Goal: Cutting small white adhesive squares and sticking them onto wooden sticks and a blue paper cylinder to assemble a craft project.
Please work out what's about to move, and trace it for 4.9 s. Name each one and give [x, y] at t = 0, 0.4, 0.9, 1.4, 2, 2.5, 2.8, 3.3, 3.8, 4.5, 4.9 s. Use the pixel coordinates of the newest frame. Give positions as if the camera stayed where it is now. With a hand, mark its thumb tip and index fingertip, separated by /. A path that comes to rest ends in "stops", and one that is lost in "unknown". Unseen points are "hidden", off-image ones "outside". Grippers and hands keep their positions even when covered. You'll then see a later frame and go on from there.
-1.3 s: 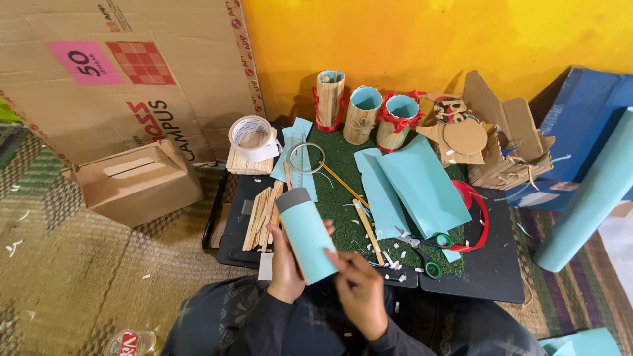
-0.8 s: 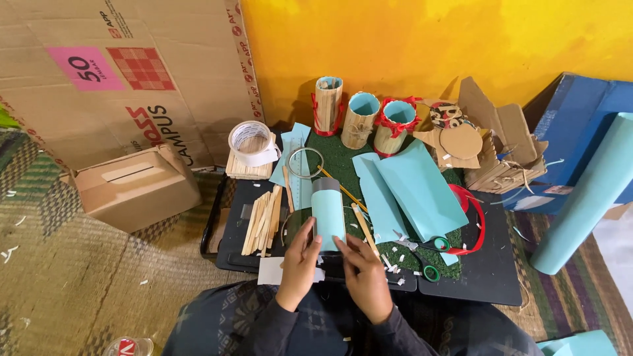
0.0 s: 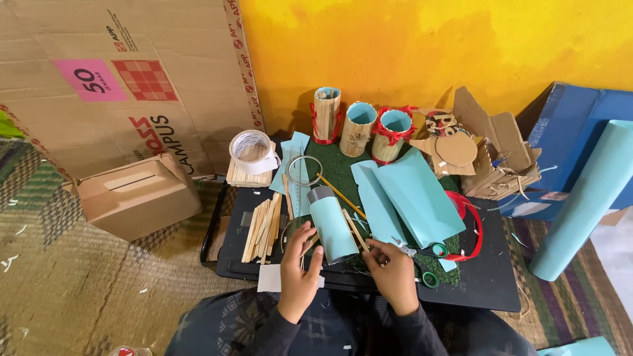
wooden craft stick with adhesive squares: [357, 233] [331, 258] [339, 283] [341, 277] [344, 276] [338, 284] [340, 278] [334, 264] [317, 252] [319, 257] [311, 255]
left hand: [321, 250]/[316, 230] [333, 259]/[336, 245] [345, 280]/[352, 266] [344, 282]/[351, 264] [346, 285]/[351, 272] [341, 281]/[351, 265] [344, 280]/[353, 265] [333, 260]/[334, 250] [319, 253]/[315, 241] [323, 258]/[320, 251] [312, 255]/[308, 244]
right hand: [366, 257]/[368, 244] [339, 293]/[340, 285] [350, 271]/[355, 257] [351, 271]/[355, 260] [351, 273]/[352, 259] [357, 268]/[355, 254] [354, 267]/[354, 260] [397, 247]/[393, 225] [343, 281]/[338, 270] [345, 282]/[343, 275] [358, 268]/[350, 257]

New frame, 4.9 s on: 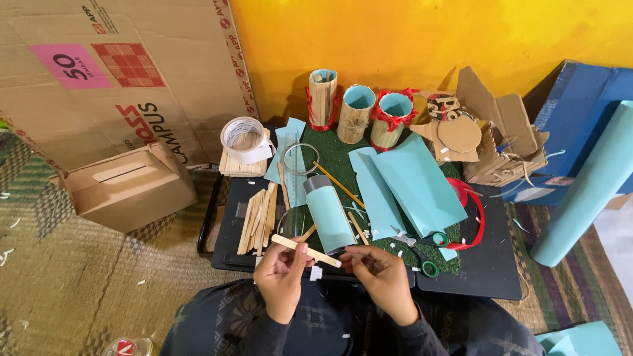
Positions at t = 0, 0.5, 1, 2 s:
left hand: [307, 251]/[303, 239] [308, 254]/[303, 244] [318, 260]/[314, 250] [311, 255]/[307, 245]
right hand: [355, 263]/[347, 252] [342, 272]/[341, 263] [342, 277]/[341, 273] [356, 264]/[359, 261]

